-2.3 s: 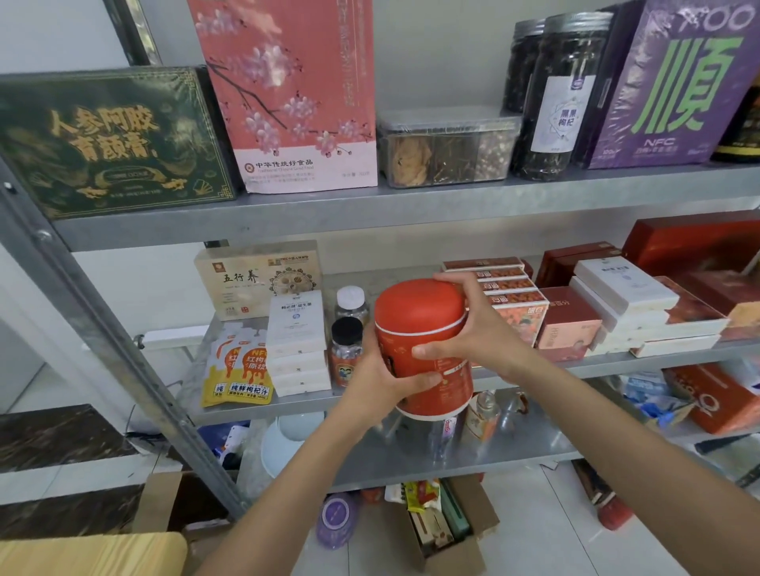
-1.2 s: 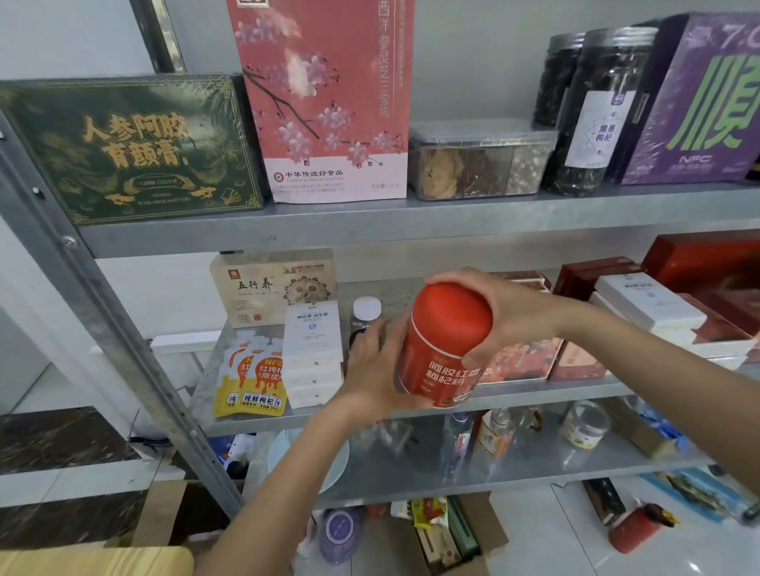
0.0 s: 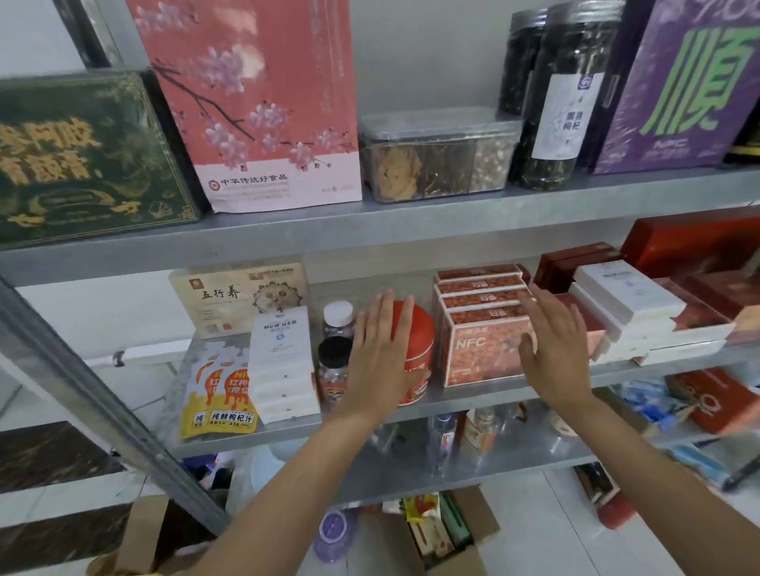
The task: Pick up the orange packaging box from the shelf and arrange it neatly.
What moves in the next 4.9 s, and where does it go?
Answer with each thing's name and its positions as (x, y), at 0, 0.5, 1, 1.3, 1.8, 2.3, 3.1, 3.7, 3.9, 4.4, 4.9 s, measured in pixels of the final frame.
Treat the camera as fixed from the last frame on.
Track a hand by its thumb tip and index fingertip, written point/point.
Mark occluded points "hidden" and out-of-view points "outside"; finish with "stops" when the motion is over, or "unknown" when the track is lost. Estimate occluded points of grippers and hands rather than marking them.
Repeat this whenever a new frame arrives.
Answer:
red round can: (407, 350) (403, 347) (388, 347) stops
orange NFC box: (487, 348) (504, 349) (530, 345) (567, 361) (583, 394) (578, 387) (569, 395) (566, 392) (565, 388) (543, 411) (525, 396)
left hand: (430, 367)/(406, 292) (422, 357)/(405, 295) (520, 358)/(469, 321) (521, 348)/(511, 354) (544, 386)/(532, 393) (530, 378)/(504, 368) (563, 402)/(530, 375) (546, 398)/(513, 380) (536, 396)/(507, 375) (535, 410)/(516, 392) (500, 396)/(468, 372)
right hand: (527, 336)/(525, 293) (523, 358)/(540, 316) (559, 347)/(567, 316) (603, 334)/(583, 316) (621, 403)/(591, 396) (622, 424)/(595, 384) (611, 415)/(575, 388) (627, 419)/(584, 391) (609, 415)/(592, 394) (576, 438)/(568, 411) (559, 419)/(550, 395)

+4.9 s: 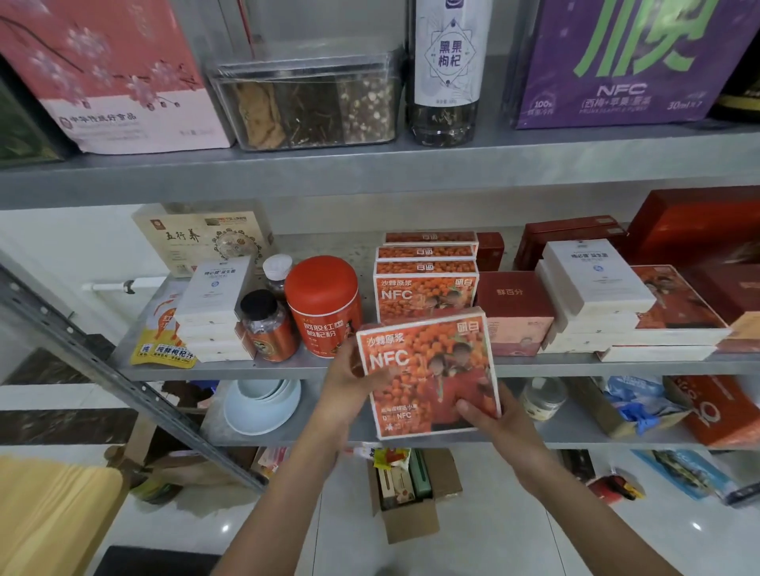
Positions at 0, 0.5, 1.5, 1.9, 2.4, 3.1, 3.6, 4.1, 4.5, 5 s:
orange NFC box: (430, 374) (426, 331) (422, 317) (421, 320) stops
orange NFC box: (425, 292) (425, 292) (425, 292) (425, 292) (426, 273) (426, 261) (476, 272) (519, 305) (518, 325) (497, 322)
left hand: (398, 371)/(380, 342) (394, 335)/(384, 306) (384, 331)/(391, 279) (389, 336)/(392, 279) (385, 334)/(400, 283) (380, 350)/(407, 290) (398, 341)/(395, 284) (432, 318)/(424, 259) (422, 331)/(428, 289) (422, 338)/(414, 314)
right hand: (453, 403)/(463, 378) (453, 334)/(474, 311) (473, 285)/(468, 260) (471, 285)/(469, 261) (462, 291)/(462, 256) (481, 265)/(480, 237) (521, 294)/(538, 263) (576, 330)/(591, 296) (583, 345)/(595, 310) (553, 344)/(552, 310)

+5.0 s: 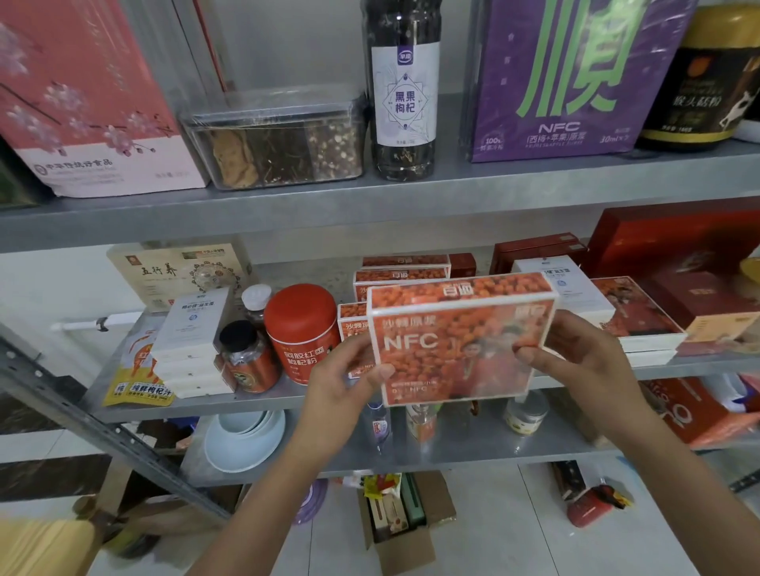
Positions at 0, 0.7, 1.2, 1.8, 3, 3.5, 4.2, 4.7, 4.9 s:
orange NFC box: (354, 329) (354, 329) (354, 329) (354, 329) (354, 329) (354, 329) (387, 307) (389, 289) (387, 283)
orange NFC box: (458, 340) (445, 377) (459, 392) (458, 391) (422, 373) (420, 360) (407, 354) (404, 343) (404, 337)
left hand: (398, 358)/(389, 335) (386, 383)/(395, 382) (422, 391)/(413, 352) (432, 429)/(411, 382) (383, 355)/(370, 346) (435, 360)/(405, 328) (366, 361)/(366, 303) (372, 338)/(369, 283) (367, 324)/(368, 277)
right hand: (520, 357)/(518, 324) (502, 392)/(486, 375) (499, 372)/(493, 377) (492, 411)/(497, 359) (468, 433)/(457, 392) (423, 447)/(441, 384) (441, 350)/(450, 311) (434, 345)/(440, 302) (424, 326)/(436, 299)

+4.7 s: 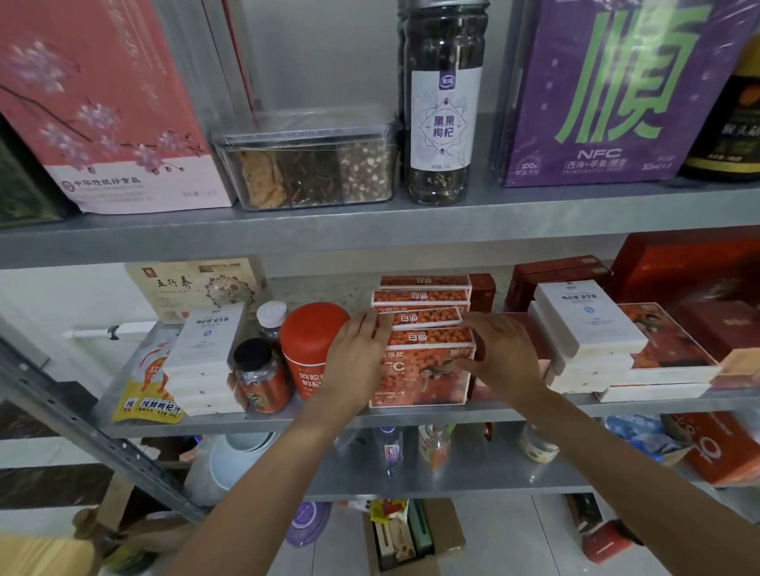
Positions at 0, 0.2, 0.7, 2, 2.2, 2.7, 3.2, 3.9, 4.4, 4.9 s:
orange NFC box: (418, 317) (416, 311) (415, 359) stops
orange NFC box: (422, 297) (422, 297) (420, 299) (462, 300) (488, 317) (515, 343) (511, 391) (520, 385) (493, 401) (481, 372)
left hand: (390, 362)/(388, 305) (385, 347)/(388, 299) (377, 350)/(382, 306) (386, 357)/(385, 309) (401, 359)/(379, 303) (434, 350)/(427, 313) (424, 369)/(414, 337) (422, 365)/(430, 369) (391, 349)/(398, 359) (434, 426)/(442, 358)
right hand: (455, 371)/(462, 326) (445, 352)/(457, 323) (470, 321)/(464, 294) (502, 307)/(508, 277) (529, 329)/(537, 298) (546, 361)/(565, 310) (551, 377)/(538, 349) (525, 391)/(511, 369) (548, 363)/(534, 373) (519, 381)/(520, 342)

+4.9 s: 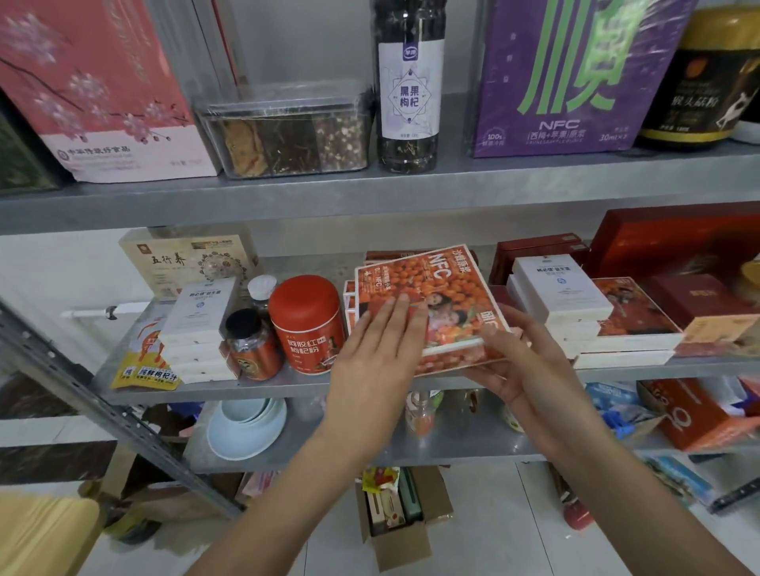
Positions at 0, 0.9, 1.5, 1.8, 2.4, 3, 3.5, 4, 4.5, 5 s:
orange NFC box: (430, 309) (415, 355) (436, 320) (458, 315) (429, 318) (377, 253) (368, 258) (372, 257) (380, 258) (380, 258)
orange NFC box: (389, 255) (389, 255) (389, 255) (389, 255) (389, 255) (389, 255) (389, 255) (389, 255) (388, 242) (402, 239)
left hand: (408, 381)/(414, 318) (393, 357)/(395, 335) (486, 399)/(461, 313) (459, 388)/(445, 329) (390, 328)/(375, 283) (369, 324)/(361, 283) (364, 324)/(360, 285) (395, 325)/(376, 260) (396, 323)/(372, 264) (393, 325)/(371, 264)
right hand: (478, 331)/(486, 302) (482, 353)/(475, 332) (486, 331)/(482, 302) (488, 338)/(480, 322) (492, 338)/(513, 307) (440, 265)/(450, 242) (418, 273)/(413, 242) (415, 275)/(408, 263) (442, 276)/(436, 246) (460, 264)/(454, 245)

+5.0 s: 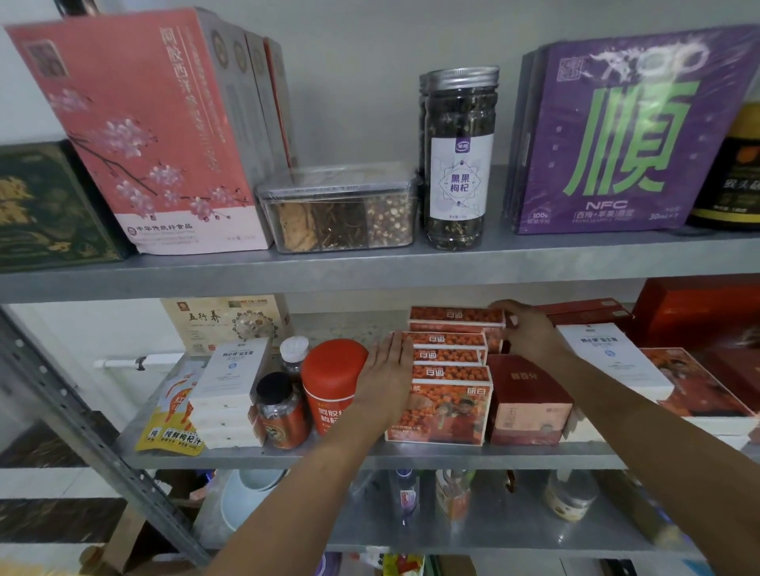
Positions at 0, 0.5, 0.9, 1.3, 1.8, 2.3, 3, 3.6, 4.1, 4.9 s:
orange NFC box: (457, 323) (493, 347) (544, 382) (650, 402) (574, 442) (573, 477) (611, 506) outside outside (583, 562)
left hand: (428, 395)/(406, 329) (439, 397)/(406, 329) (451, 386)/(454, 331) (471, 387)/(465, 339) (464, 428)/(450, 403) (449, 430)/(461, 421) (531, 507)/(531, 433) (537, 519)/(498, 392) (454, 441)/(459, 431) (497, 546)/(491, 448)
right hand: (498, 331)/(490, 310) (531, 342)/(529, 325) (551, 369)/(562, 342) (595, 384)/(612, 318) (564, 433)/(548, 414) (567, 454)/(536, 441) (615, 434)/(563, 433) (573, 496)/(564, 456) (567, 488)/(547, 467) (581, 487)/(562, 404)

